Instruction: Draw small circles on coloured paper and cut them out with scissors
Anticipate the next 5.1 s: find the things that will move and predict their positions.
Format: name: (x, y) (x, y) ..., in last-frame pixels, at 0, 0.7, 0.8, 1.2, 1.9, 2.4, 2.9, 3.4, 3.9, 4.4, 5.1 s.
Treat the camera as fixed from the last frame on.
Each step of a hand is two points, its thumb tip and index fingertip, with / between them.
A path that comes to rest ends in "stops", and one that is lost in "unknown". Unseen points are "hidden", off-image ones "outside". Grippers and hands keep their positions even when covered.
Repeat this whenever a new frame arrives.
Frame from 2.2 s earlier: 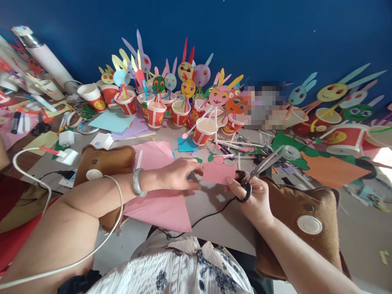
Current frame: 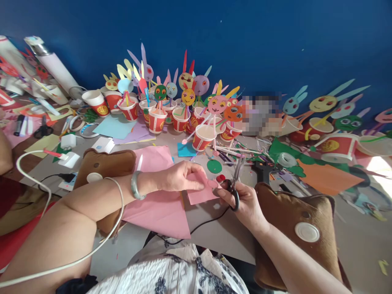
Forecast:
black-handled scissors: (235, 182) (219, 191) (219, 191) (220, 190) (221, 190) (221, 190) (221, 190) stops
small pink paper with drawn circles: (202, 189) (204, 176) (204, 178) (204, 182) (208, 186) (208, 186) (208, 186) (207, 186) (205, 184) (202, 181) (199, 178)
left hand: (206, 187)/(205, 186) (205, 168)/(198, 169) unknown
right hand: (215, 188)/(219, 195) (206, 198)/(214, 202) (207, 199)/(215, 202) (211, 199)/(214, 202) (210, 200)/(210, 199) (212, 201)/(210, 200) (212, 200)/(209, 199) (212, 201)/(214, 204) stops

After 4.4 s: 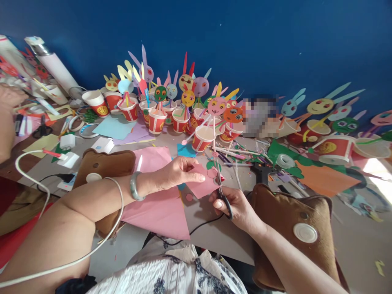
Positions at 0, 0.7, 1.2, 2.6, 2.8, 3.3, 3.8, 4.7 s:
small pink paper with drawn circles: (202, 181) (199, 179) (197, 175) (196, 174) (196, 174) (197, 173) (195, 172) (193, 171)
left hand: (209, 179)/(199, 177) (206, 176)/(193, 174) (205, 174)/(192, 173) (202, 169)/(192, 169) (202, 168)/(193, 169) (204, 170)/(199, 167) (204, 168)/(198, 170) (202, 166)/(195, 170)

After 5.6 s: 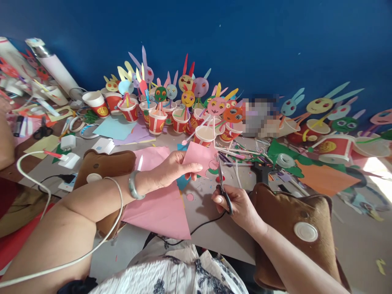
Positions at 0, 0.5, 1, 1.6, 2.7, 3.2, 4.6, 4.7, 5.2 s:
black-handled scissors: (222, 185) (221, 185) (220, 185) (222, 184) (222, 185) (222, 185) (222, 185) (223, 184) (233, 184)
small pink paper with drawn circles: (200, 158) (199, 159) (201, 163) (198, 163) (199, 164) (198, 163) (198, 155) (198, 154) (211, 181)
left hand: (204, 166)/(198, 173) (204, 170)/(203, 171) (204, 174)/(209, 171) (205, 172)/(203, 175) (205, 175)/(205, 174) (202, 173)/(201, 172) (198, 163)/(196, 166) (198, 164)/(196, 166) (201, 182)/(198, 182)

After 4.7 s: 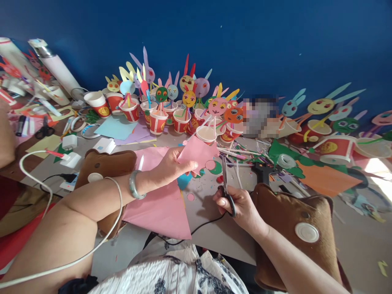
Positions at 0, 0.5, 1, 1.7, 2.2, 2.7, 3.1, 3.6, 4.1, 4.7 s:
black-handled scissors: (224, 185) (234, 184) (241, 184) (217, 189) (215, 193) (220, 199) (245, 196) (294, 177) (283, 178) (217, 192)
small pink paper with drawn circles: (198, 154) (211, 181) (216, 179) (198, 142) (205, 150) (202, 150) (213, 165) (210, 158) (210, 153) (206, 147)
left hand: (198, 164)/(196, 166) (201, 182)/(198, 182) (214, 195)/(212, 191) (200, 157)/(199, 160) (206, 165)/(200, 171) (205, 161)/(202, 170) (210, 177)/(209, 180) (208, 170)/(205, 171) (209, 165)/(203, 166) (205, 162)/(200, 163)
right hand: (214, 198)/(217, 203) (215, 193)/(221, 200) (218, 190)/(221, 200) (213, 205)/(206, 201) (218, 214)/(204, 212) (223, 223)/(206, 212) (219, 192)/(220, 185) (259, 170)/(261, 167) (255, 180)/(244, 171) (206, 206)/(208, 205)

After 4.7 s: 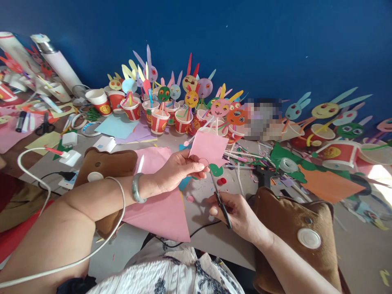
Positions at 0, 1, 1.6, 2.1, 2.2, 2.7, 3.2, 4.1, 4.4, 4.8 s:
small pink paper with drawn circles: (208, 149) (216, 166) (215, 166) (215, 166) (215, 166) (215, 167) (216, 167) (220, 169) (220, 169) (223, 170)
left hand: (207, 165)/(201, 165) (213, 183)/(211, 181) (213, 184)/(210, 182) (213, 184)/(211, 182) (213, 184)/(211, 181) (213, 184)/(212, 182) (211, 186)/(211, 184) (211, 185)/(209, 182) (211, 185)/(207, 182) (209, 184)/(200, 182)

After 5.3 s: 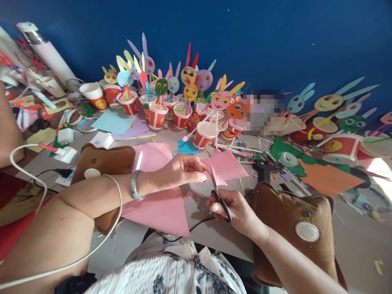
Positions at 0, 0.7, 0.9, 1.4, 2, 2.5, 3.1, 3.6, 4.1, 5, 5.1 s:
black-handled scissors: (216, 190) (216, 190) (216, 190) (216, 189) (216, 189) (216, 189) (216, 189) (216, 189) (217, 190) (253, 186) (251, 187)
small pink paper with drawn circles: (225, 167) (226, 168) (226, 169) (226, 175) (225, 178) (224, 179) (223, 179) (222, 179) (216, 177) (219, 180) (222, 181)
left hand: (207, 178)/(198, 177) (208, 177)/(198, 176) (208, 177)/(199, 176) (212, 176)/(199, 174) (210, 174)/(200, 173) (208, 172)/(200, 171) (210, 167)/(199, 169) (212, 168)/(201, 168) (209, 164)/(199, 165) (212, 171)/(204, 171) (213, 173)/(204, 173)
right hand: (209, 205)/(212, 210) (209, 203)/(214, 211) (209, 203)/(213, 211) (209, 201)/(212, 209) (209, 202)/(214, 210) (207, 201)/(216, 212) (206, 200)/(218, 215) (206, 199)/(219, 213) (206, 205)/(214, 211) (223, 192)/(226, 186) (221, 191)/(228, 193)

